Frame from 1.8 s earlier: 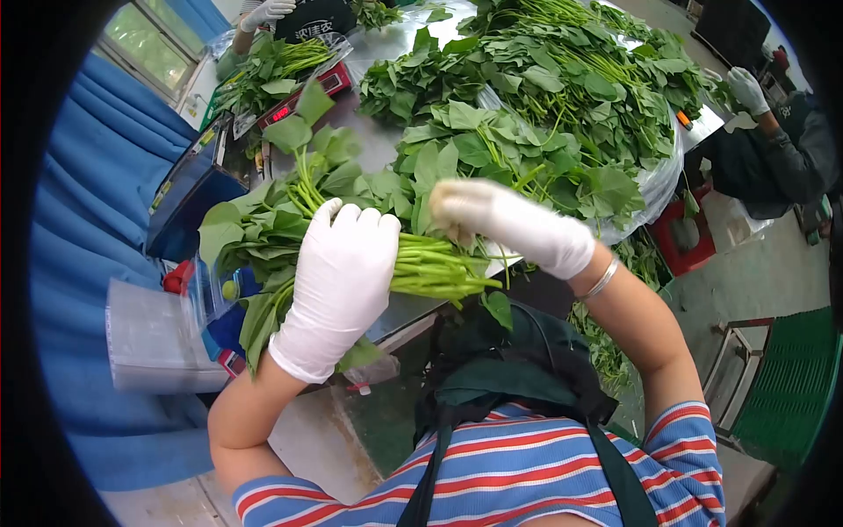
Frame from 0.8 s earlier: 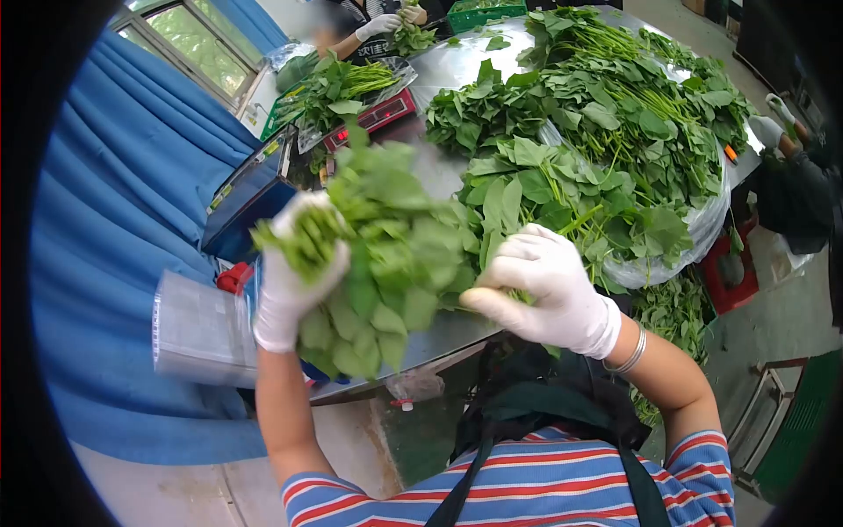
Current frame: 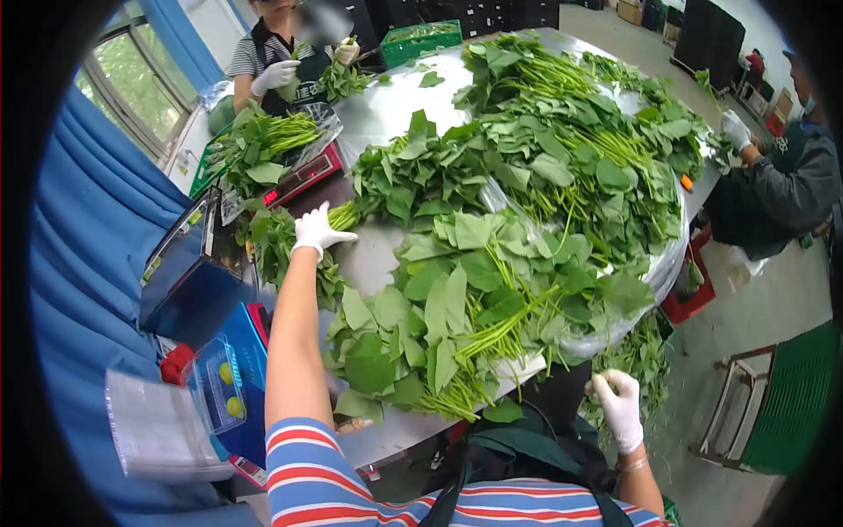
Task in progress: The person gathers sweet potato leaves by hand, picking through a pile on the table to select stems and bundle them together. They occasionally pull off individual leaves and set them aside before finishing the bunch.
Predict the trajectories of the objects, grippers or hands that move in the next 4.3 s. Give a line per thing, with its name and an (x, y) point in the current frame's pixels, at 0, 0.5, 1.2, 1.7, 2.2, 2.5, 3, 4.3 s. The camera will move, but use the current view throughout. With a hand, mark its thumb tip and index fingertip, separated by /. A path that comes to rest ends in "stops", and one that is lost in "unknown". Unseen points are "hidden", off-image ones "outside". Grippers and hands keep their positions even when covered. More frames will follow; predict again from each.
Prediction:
small bunch of sweet potato stems: hidden (483, 336) (460, 296) (418, 345) (418, 363) (412, 383) (342, 380) (368, 360)
left hand: (354, 238)/(324, 205) (412, 259)/(410, 233) (520, 368)/(516, 337) (517, 389)/(513, 375) (497, 379)/(493, 365) (496, 382)/(489, 371) (435, 400)/(427, 387) (419, 390)/(423, 378)
right hand: (592, 382)/(591, 392) (563, 353)/(558, 344) (531, 373)/(527, 385) (508, 406)/(511, 402) (516, 407)/(511, 393) (513, 405)/(527, 390) (578, 347)/(584, 330) (560, 333)/(570, 321)

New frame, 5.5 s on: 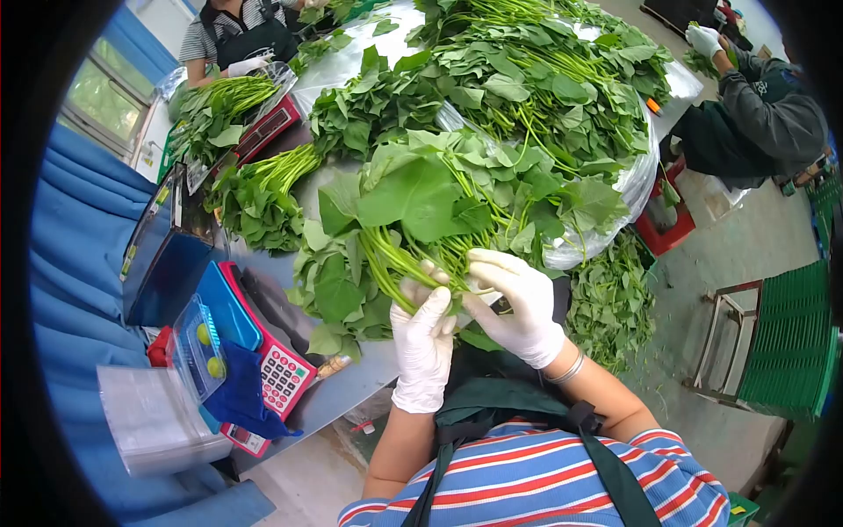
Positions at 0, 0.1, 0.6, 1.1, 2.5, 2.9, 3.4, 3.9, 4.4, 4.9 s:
small bunch of sweet potato stems: (389, 244) (389, 244) (347, 246) (342, 257) (351, 266) (337, 296) (304, 301) (280, 338) (356, 286) (376, 270)
left hand: (441, 292)/(427, 265) (440, 288)/(426, 264) (375, 272)/(373, 259) (395, 300)/(390, 288) (410, 346)/(441, 324) (415, 315)/(435, 288) (374, 319)/(375, 318) (356, 323)/(371, 320) (435, 288)/(453, 268) (423, 271)/(433, 264)
right hand: (465, 295)/(466, 271) (465, 297)/(467, 278) (553, 268)/(524, 264) (446, 317)/(435, 324) (490, 309)/(476, 287) (533, 298)/(534, 270) (451, 297)/(456, 283) (488, 247)/(488, 246) (532, 243)/(524, 238) (488, 269)/(481, 263)

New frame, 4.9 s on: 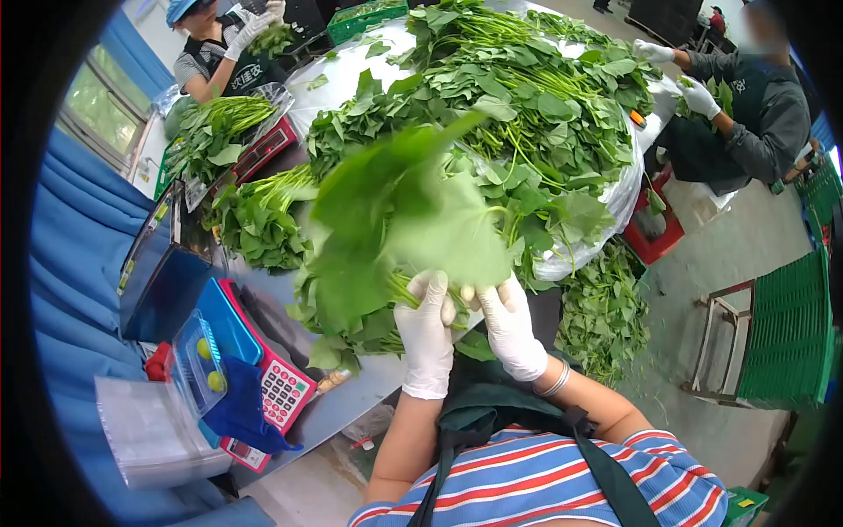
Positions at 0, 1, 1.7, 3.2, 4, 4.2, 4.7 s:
small bunch of sweet potato stems: (375, 283) (394, 231) (393, 230) (391, 251) (359, 266) (370, 267) (236, 327)
left hand: (420, 284)/(429, 277) (457, 290)/(455, 279) (440, 271)/(452, 255) (407, 287)/(420, 274) (439, 282)/(440, 274) (447, 282)/(446, 275) (288, 345)/(299, 350)
right hand: (480, 279)/(474, 274) (456, 279)/(449, 271) (456, 279)/(456, 273) (444, 305)/(442, 319) (458, 309)/(466, 296) (461, 307)/(472, 301) (517, 251)/(509, 245)

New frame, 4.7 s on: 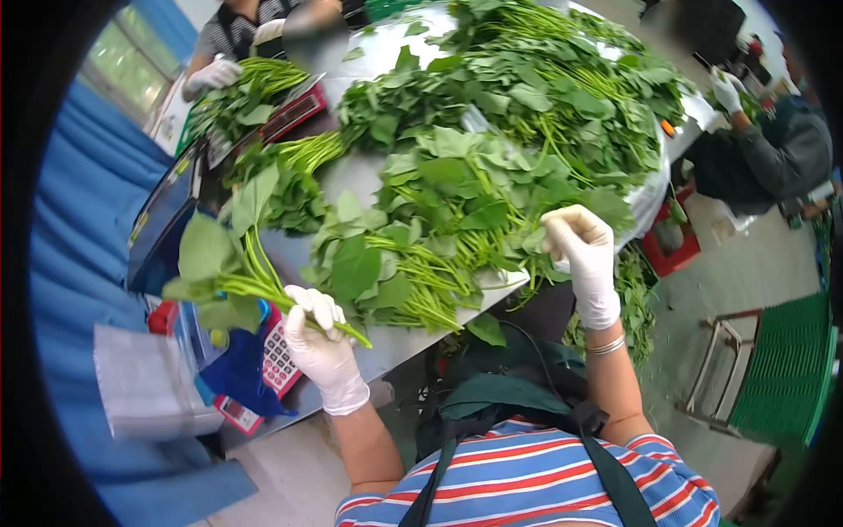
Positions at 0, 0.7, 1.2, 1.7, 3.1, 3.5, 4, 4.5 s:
small bunch of sweet potato stems: (250, 277) (247, 301) (261, 281) (262, 303) (372, 222) (389, 220) (384, 208) (404, 215)
left hand: (302, 300)/(312, 307) (301, 311)/(313, 299) (297, 307)/(316, 306) (308, 312)/(333, 319) (450, 271)/(448, 261) (445, 273)/(446, 270) (396, 247)/(409, 252) (433, 267)/(440, 270)
right hand: (544, 234)/(536, 228) (455, 290)/(469, 293) (472, 267)/(471, 263) (462, 285)/(438, 268) (472, 292)/(475, 232) (455, 306)/(458, 260) (519, 264)/(505, 299) (485, 261)/(461, 264)

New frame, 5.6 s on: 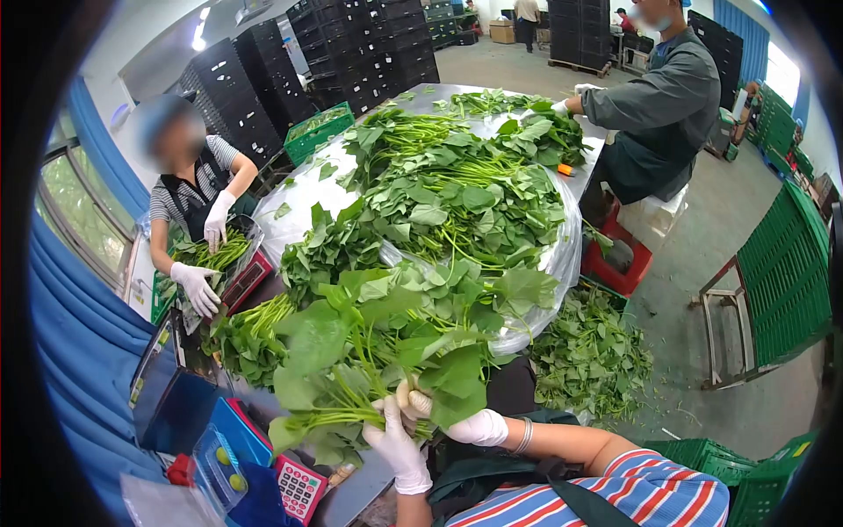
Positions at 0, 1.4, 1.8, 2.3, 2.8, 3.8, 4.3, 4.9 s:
small bunch of sweet potato stems: (345, 382) (301, 413) (302, 410) (302, 388) (299, 398) (284, 416) (293, 414) (303, 416)
left hand: (377, 398)/(390, 403) (332, 402)/(339, 395) (333, 408)/(348, 395) (342, 399)/(363, 391) (350, 414)/(347, 400) (332, 414)/(324, 402) (342, 417)/(330, 399) (357, 412)/(353, 401)
right hand: (410, 400)/(405, 409) (431, 364)/(422, 375) (435, 363)/(432, 378) (408, 401)/(411, 418) (402, 392)/(401, 406) (383, 411)/(384, 429) (391, 416)/(392, 436) (365, 415)/(365, 390)

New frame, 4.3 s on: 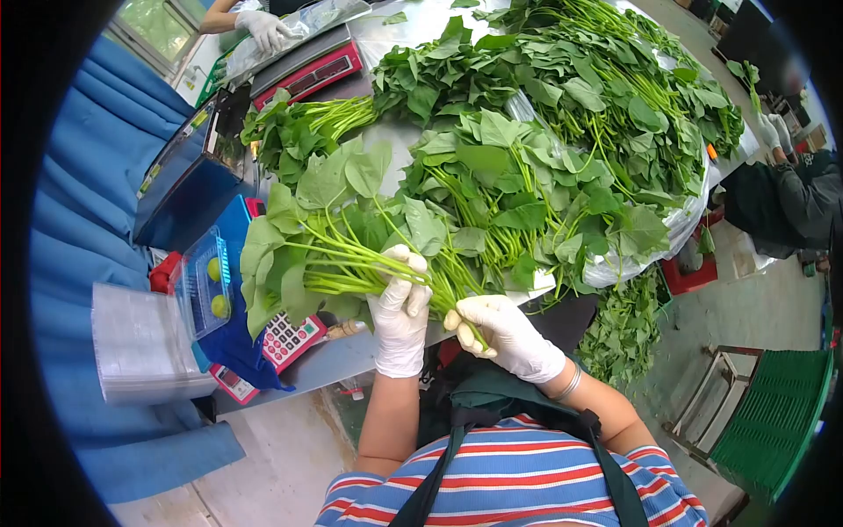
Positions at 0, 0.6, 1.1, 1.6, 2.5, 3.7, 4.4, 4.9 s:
small bunch of sweet potato stems: (332, 250) (349, 261) (346, 274) (290, 250) (349, 263) (351, 284) (366, 260) (372, 259)
leafy sweet potato sprig: hidden hidden hidden hidden (440, 192) (473, 204) (544, 194) (500, 196)
left hand: (403, 281)/(395, 248) (431, 285)/(430, 266) (439, 264)/(437, 246) (344, 264)/(354, 262) (460, 310)/(451, 292) (477, 323)/(466, 312) (480, 328)/(472, 310) (468, 324)/(466, 306)
right hand: (464, 302)/(450, 327) (443, 295)/(453, 258) (538, 258)/(531, 247) (689, 267)/(716, 262) (440, 297)/(438, 280) (475, 313)/(483, 299) (598, 308)/(568, 318) (521, 322)/(522, 327)

